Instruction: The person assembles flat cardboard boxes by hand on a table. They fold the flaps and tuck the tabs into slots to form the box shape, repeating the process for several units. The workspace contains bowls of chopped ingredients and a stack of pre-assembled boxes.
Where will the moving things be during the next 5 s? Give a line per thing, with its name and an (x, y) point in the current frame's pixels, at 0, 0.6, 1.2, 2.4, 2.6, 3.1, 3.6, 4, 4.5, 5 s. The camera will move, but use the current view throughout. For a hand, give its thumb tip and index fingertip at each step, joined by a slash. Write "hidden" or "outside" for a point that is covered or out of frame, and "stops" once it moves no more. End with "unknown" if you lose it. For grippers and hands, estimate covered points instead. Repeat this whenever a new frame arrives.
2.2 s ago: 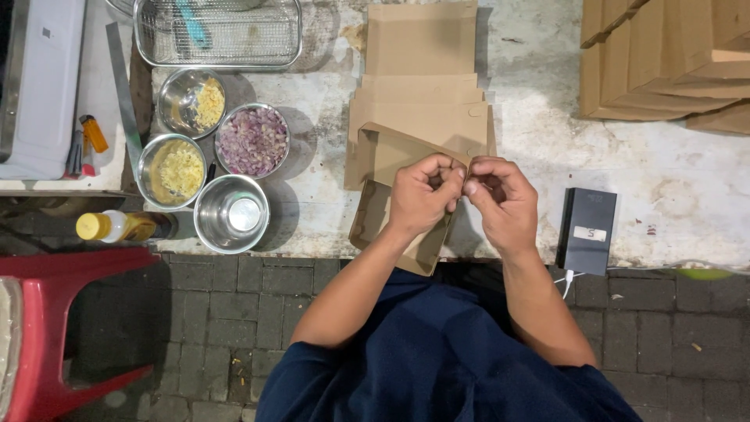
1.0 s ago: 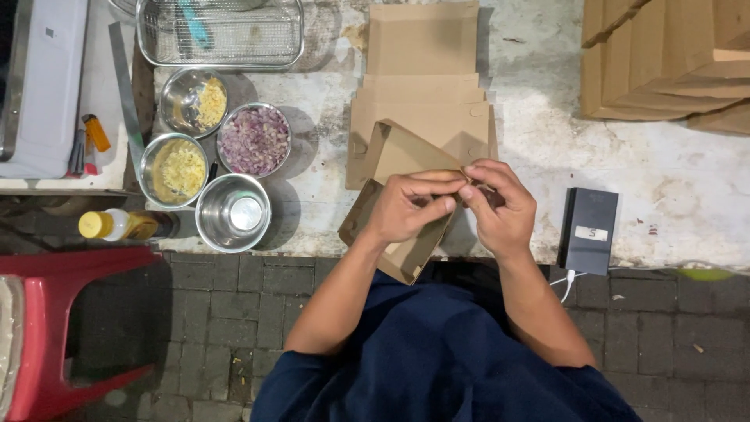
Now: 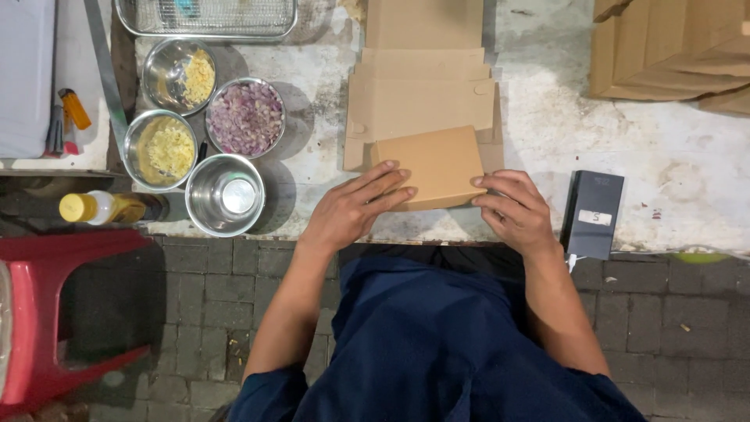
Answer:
brown cardboard box: (429, 169) (434, 163) (435, 161) (590, 144) outside outside outside stops
left hand: (391, 197)/(414, 193) (416, 204)/(420, 191) (421, 193)/(437, 183) (503, 216)/(520, 206) (507, 207)/(519, 191) (484, 198)/(490, 188) (474, 166)/(473, 139) (475, 170)/(476, 145) (452, 157)/(453, 158) (455, 155)/(451, 142)
right hand: (485, 192)/(473, 200) (482, 197)/(497, 190) (476, 195)/(499, 179) (618, 193)/(628, 187) outside outside (558, 157)/(558, 144) (497, 142)/(501, 129) (479, 131)/(478, 131) (468, 147)/(470, 150)

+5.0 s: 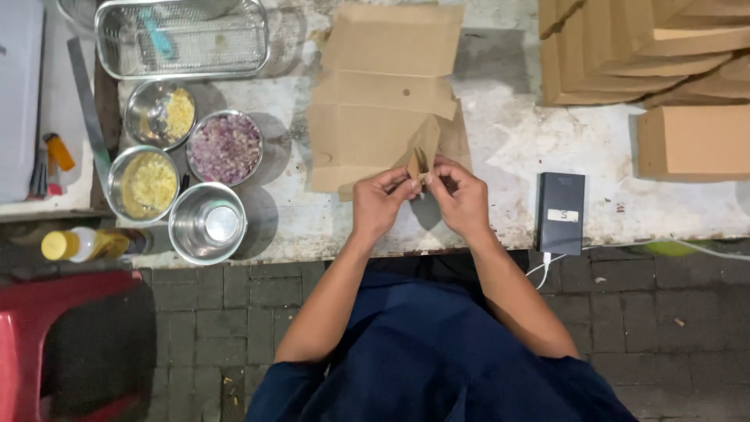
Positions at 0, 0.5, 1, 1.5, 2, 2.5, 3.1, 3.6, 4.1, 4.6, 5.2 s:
brown cardboard box: (384, 103) (378, 103) (407, 97) (433, 98) (407, 86) (430, 86) (473, 98) (401, 133) (400, 122) (406, 121) (395, 135)
left hand: (416, 181)/(412, 169) (413, 180)/(407, 165) (425, 188)/(441, 166) (364, 175)/(364, 167) (380, 172)/(379, 164) (401, 179)/(391, 162) (416, 179)/(416, 168) (357, 194)/(356, 189) (438, 127)/(430, 121) (434, 133)/(436, 130) (444, 161)/(445, 154)
right hand: (426, 174)/(428, 176) (419, 176)/(422, 179) (434, 186)/(442, 183) (491, 162)/(494, 149) (419, 177)/(425, 178) (416, 180)/(415, 176) (419, 183)/(413, 170) (475, 164)/(488, 154) (448, 163)/(449, 133) (466, 147)/(462, 151) (451, 144)/(453, 152)

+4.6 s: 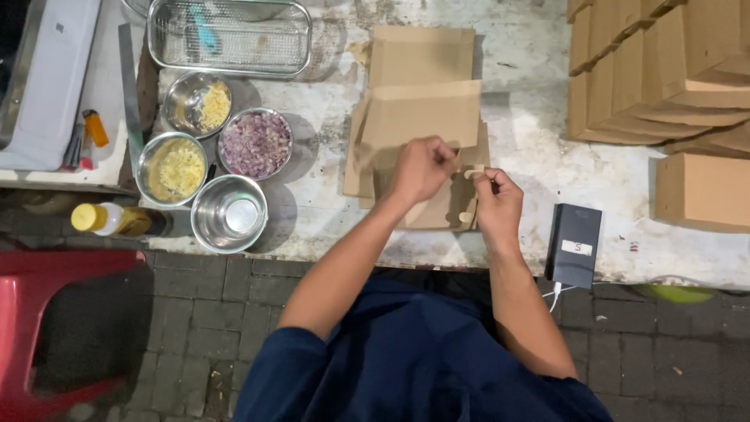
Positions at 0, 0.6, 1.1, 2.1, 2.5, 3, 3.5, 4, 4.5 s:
brown cardboard box: (424, 143) (418, 154) (418, 152) (466, 135) (521, 156) (511, 179) (487, 179) (484, 178) (480, 177)
left hand: (452, 159)/(454, 156) (459, 188)/(460, 181) (450, 178)/(451, 175) (415, 180)/(394, 146) (460, 193)/(437, 164) (443, 199)/(444, 191) (453, 187)/(448, 189) (457, 188)/(454, 185) (443, 187)/(443, 191)
right hand: (481, 176)/(477, 179) (467, 172)/(468, 180) (453, 184)/(468, 164) (514, 171)/(518, 156) (472, 200)/(478, 180) (472, 178)/(480, 164) (477, 194)/(462, 179) (467, 192)/(459, 172) (452, 213)/(454, 196)

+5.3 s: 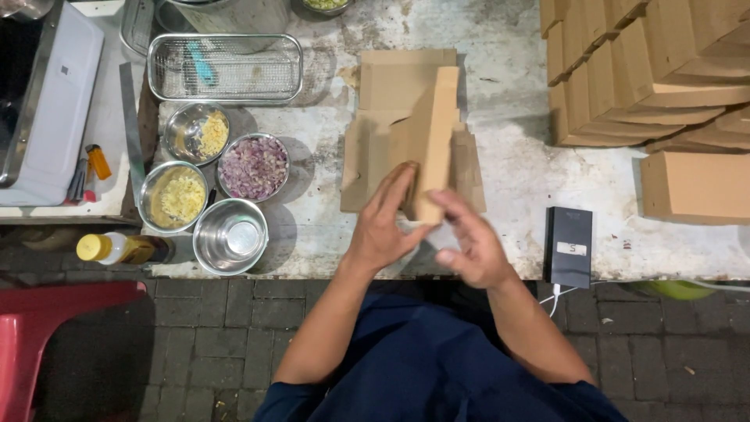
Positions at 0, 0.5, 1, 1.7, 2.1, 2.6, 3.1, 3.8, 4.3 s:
brown cardboard box: (431, 147) (408, 191) (430, 216) (404, 202) (401, 192) (398, 197) (399, 196) (402, 198) (440, 206)
left hand: (434, 216)/(417, 167) (369, 180)/(354, 162) (398, 187)/(401, 206) (471, 210)/(451, 198) (438, 202)/(433, 196) (447, 209)/(435, 203) (450, 212)/(442, 210) (444, 217)/(444, 205) (426, 195)/(412, 188)
right hand: (438, 253)/(437, 191) (513, 182)/(504, 155) (473, 197)/(457, 205) (449, 217)/(458, 213) (460, 206)/(462, 206) (453, 210)/(458, 208) (454, 215)/(459, 213) (452, 219)/(460, 211) (494, 189)/(496, 182)

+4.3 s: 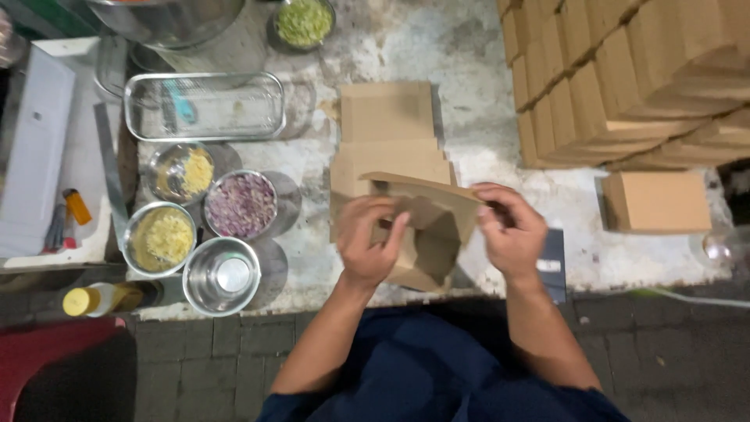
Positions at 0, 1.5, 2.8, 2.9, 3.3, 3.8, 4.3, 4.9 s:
brown cardboard box: (427, 225) (460, 227) (400, 178) (401, 176) (396, 180) (398, 179) (397, 184) (434, 181)
left hand: (412, 214)/(399, 208) (434, 221)/(433, 217) (361, 208)/(346, 181) (362, 207)/(347, 182) (370, 212)/(342, 205) (435, 228)/(436, 231) (374, 204)/(341, 188) (419, 224)/(419, 198)
right hand: (477, 205)/(479, 198) (443, 222)/(445, 223) (435, 213)/(455, 195) (438, 209)/(453, 190) (447, 225)/(462, 200) (443, 238)/(447, 232) (435, 241)/(437, 243) (444, 234)/(432, 233)

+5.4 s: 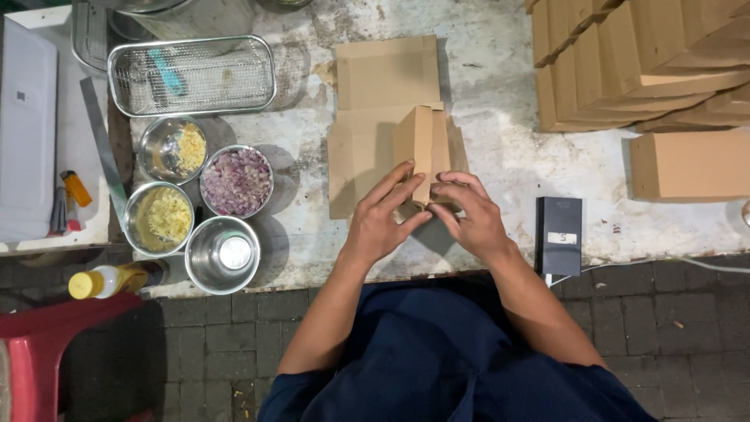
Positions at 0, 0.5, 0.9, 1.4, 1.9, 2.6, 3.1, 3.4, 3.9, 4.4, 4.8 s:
brown cardboard box: (422, 152) (437, 155) (517, 181) outside (720, 165) stops
brown cardboard box: (377, 120) (377, 120) (377, 120) (377, 120) (377, 120) (377, 120) (377, 120) (385, 131) (371, 104) (396, 112) (385, 124)
left hand: (429, 212)/(424, 175) (440, 207)/(438, 192) (483, 247)/(495, 232) (425, 223)/(423, 192) (418, 220)/(415, 202) (453, 218)/(450, 195) (454, 217)/(451, 194) (446, 211)/(441, 192) (412, 210)/(411, 204) (421, 200)/(412, 188) (423, 199)/(414, 181)
right hand: (428, 204)/(434, 186) (453, 194)/(475, 172) (517, 216)/(562, 181) (743, 208)/outside (726, 223)/(743, 226) (475, 183)/(468, 179) (468, 178)/(460, 176) (442, 168)/(444, 170) (442, 159)/(443, 166) (439, 181)/(448, 186) (431, 190)/(440, 195)

